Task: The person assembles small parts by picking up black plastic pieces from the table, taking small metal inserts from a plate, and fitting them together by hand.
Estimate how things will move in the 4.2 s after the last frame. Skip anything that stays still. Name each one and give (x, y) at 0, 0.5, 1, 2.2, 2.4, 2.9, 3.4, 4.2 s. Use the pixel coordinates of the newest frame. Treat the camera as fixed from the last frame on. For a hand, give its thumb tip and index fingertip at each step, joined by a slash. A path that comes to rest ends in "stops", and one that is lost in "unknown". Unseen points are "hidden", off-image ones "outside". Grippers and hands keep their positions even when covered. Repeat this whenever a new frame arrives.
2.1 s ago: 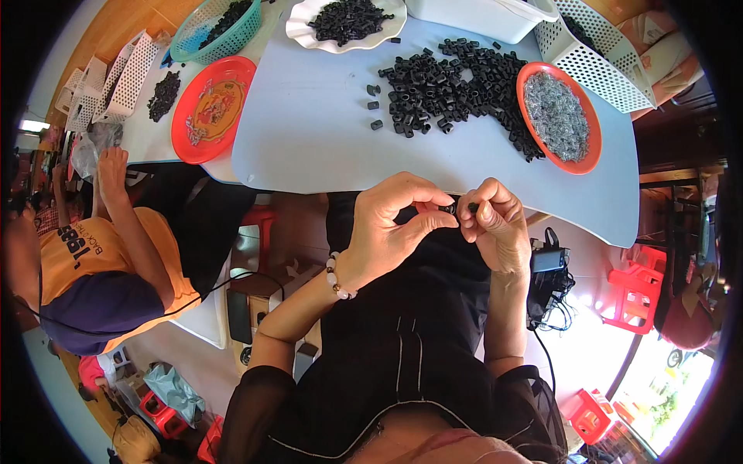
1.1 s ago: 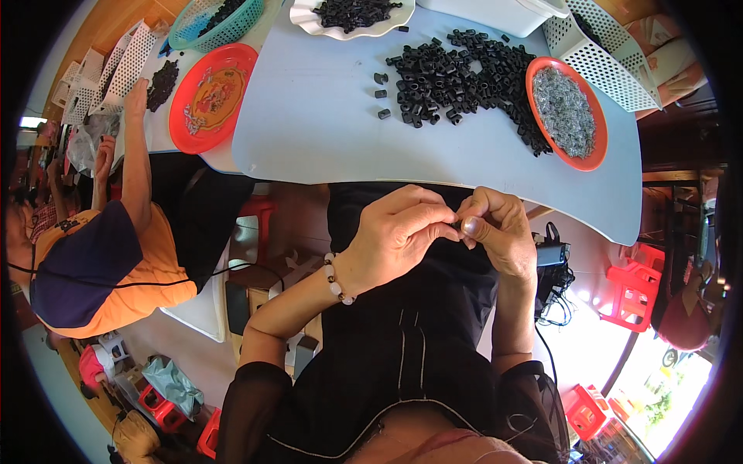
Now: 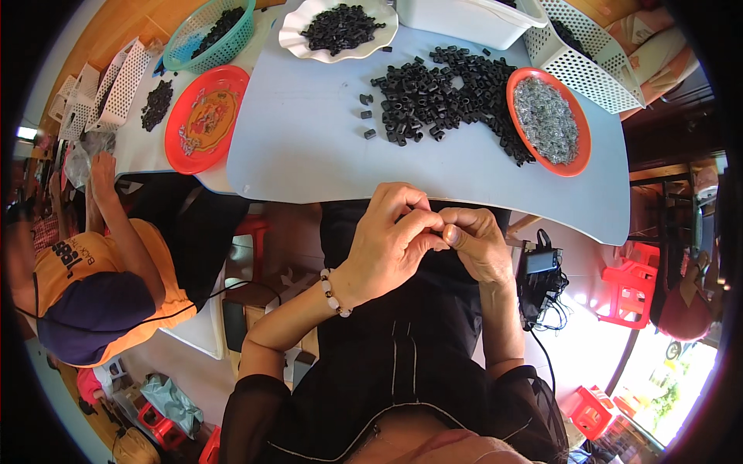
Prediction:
black plastic sleeve: (438, 232) (435, 203) (457, 163) hidden hidden hidden hidden hidden
black plastic sleeve: hidden hidden hidden hidden hidden (413, 183) (422, 183) (458, 183)
left hand: (442, 238)/(438, 225) (431, 208)/(430, 195) (423, 183)/(418, 180) (410, 171)/(410, 164) (409, 169)/(409, 156) (403, 181)/(412, 172) (416, 182)/(425, 178) (452, 190)/(456, 177)
right hand: (445, 229)/(430, 228) (444, 201)/(441, 201) (475, 157)/(468, 163) (472, 99)/(470, 95) (466, 105)/(462, 100) (428, 180)/(421, 168) (539, 135)/(538, 130) (502, 169)/(497, 165)

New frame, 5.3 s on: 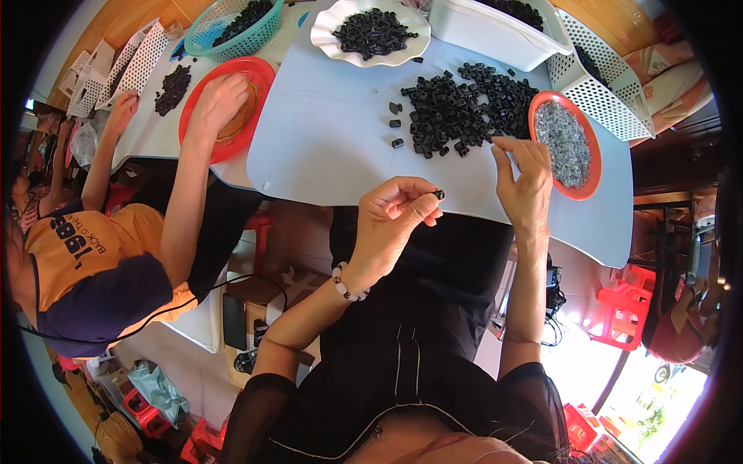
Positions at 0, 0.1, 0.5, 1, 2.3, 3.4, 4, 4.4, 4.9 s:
black plastic sleeve: (439, 195) (438, 194) (441, 194) (441, 195) (466, 229) (455, 227) (458, 227) (456, 226) (461, 232)
left hand: (433, 199)/(434, 189) (433, 199)/(434, 189) (436, 201)/(437, 192) (436, 199)/(437, 191) (462, 232)/(462, 219) (449, 232)/(450, 221) (453, 231)/(455, 218) (452, 232)/(454, 219) (454, 236)/(455, 225)
right hand: (501, 151)/(500, 142) (496, 144)/(493, 135) (500, 152)/(498, 145) (494, 154)/(489, 146) (475, 239)/(482, 227) (460, 234)/(467, 221) (461, 234)/(471, 225) (483, 235)/(484, 228) (476, 235)/(476, 240)

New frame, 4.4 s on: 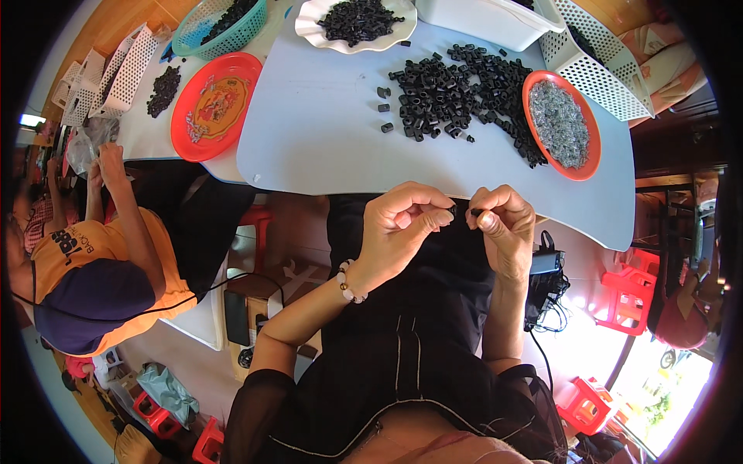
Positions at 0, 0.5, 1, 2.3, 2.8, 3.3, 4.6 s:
black plastic sleeve: (450, 210) (456, 217) (456, 226) (461, 227) (457, 227) (450, 224) hidden
small black plastic plug: (476, 212) (465, 217) (461, 226) hidden (462, 227) hidden hidden
left hand: (447, 216)/(448, 203) (449, 220)/(450, 209) (446, 225)/(449, 218) (451, 223)/(456, 219) (448, 236)/(459, 217) (444, 232)/(450, 217) (444, 181)/(445, 170)
right hand: (479, 219)/(480, 211) (471, 219)/(473, 223) (461, 226)/(467, 229) (483, 228)/(459, 216) (473, 225)/(446, 215) (463, 222)/(439, 215) (603, 51)/(604, 50)

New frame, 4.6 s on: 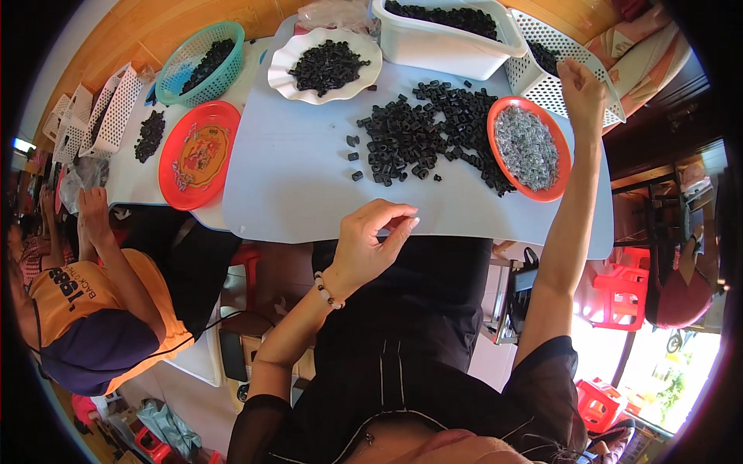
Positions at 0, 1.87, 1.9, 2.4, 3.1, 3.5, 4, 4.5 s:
black plastic sleeve: hidden (413, 209) (415, 209) (410, 205) (408, 204) (411, 206) (413, 205) (484, 166)
small clear insert: hidden hidden hidden hidden hidden (533, 143) (534, 140) (503, 175)
left hand: (412, 221)/(413, 211) (415, 215)/(415, 205) (416, 216)/(416, 206) (413, 214)/(412, 205) (409, 213)/(408, 204) (412, 214)/(410, 203) (416, 214)/(414, 203) (486, 173)/(481, 165)
right hand: (565, 65)/(566, 63) (524, 150)/(528, 139) (523, 149)/(528, 140) (535, 146)/(534, 141) (530, 160)/(533, 155) (535, 150)/(537, 147) (537, 153)/(535, 140) (510, 178)/(515, 161)

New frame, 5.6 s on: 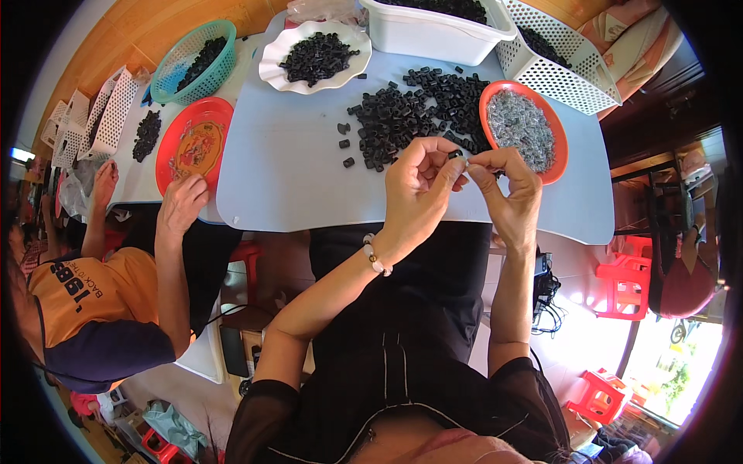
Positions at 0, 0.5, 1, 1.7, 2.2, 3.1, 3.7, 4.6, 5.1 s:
black plastic sleeve: (455, 154) (442, 193) (428, 206) (395, 205) (396, 203) (397, 204) (401, 208) (413, 228) (413, 231)
small clear insert: (467, 166) (457, 190) (434, 205) hidden hidden hidden hidden hidden hidden
small black plastic plug: hidden hidden hidden hidden hidden (430, 161) (439, 190) (423, 227) (422, 230)
left hand: (461, 161)/(455, 151) (442, 203)/(442, 186) (430, 214)/(427, 197) (396, 214)/(393, 201) (398, 210)/(395, 200) (398, 211)/(397, 201) (402, 216)/(399, 203) (411, 234)/(408, 224) (411, 235)/(408, 226)
right hand: (473, 170)/(474, 162) (460, 190)/(466, 187) (438, 207)/(440, 199) (448, 153)/(442, 142) (426, 149)/(419, 140) (438, 164)/(434, 156) (440, 194)/(439, 185) (428, 229)/(429, 223) (425, 233)/(429, 227)

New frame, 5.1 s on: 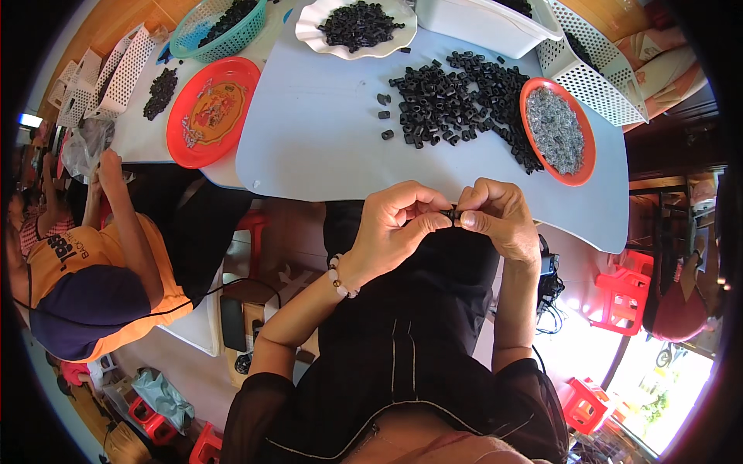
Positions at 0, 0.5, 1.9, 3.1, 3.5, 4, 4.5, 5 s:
black plastic sleeve: (448, 215) (450, 221) (450, 216) (444, 226) (443, 224) (452, 230) (442, 211) hidden
small black plastic plug: (457, 215) (458, 221) (460, 217) (450, 227) (448, 225) (457, 232) (448, 212) hidden
left hand: (445, 219)/(443, 209) (445, 221)/(443, 212) (447, 224)/(446, 209) (436, 226)/(439, 219) (437, 223)/(439, 216) (449, 228)/(450, 219) (440, 215)/(440, 204) (433, 185)/(434, 168)
right hand: (461, 218)/(464, 213) (460, 224)/(463, 220) (463, 219)/(466, 217) (450, 227)/(455, 229) (447, 222)/(451, 224) (468, 230)/(442, 216) (455, 210)/(434, 205) (571, 88)/(560, 83)

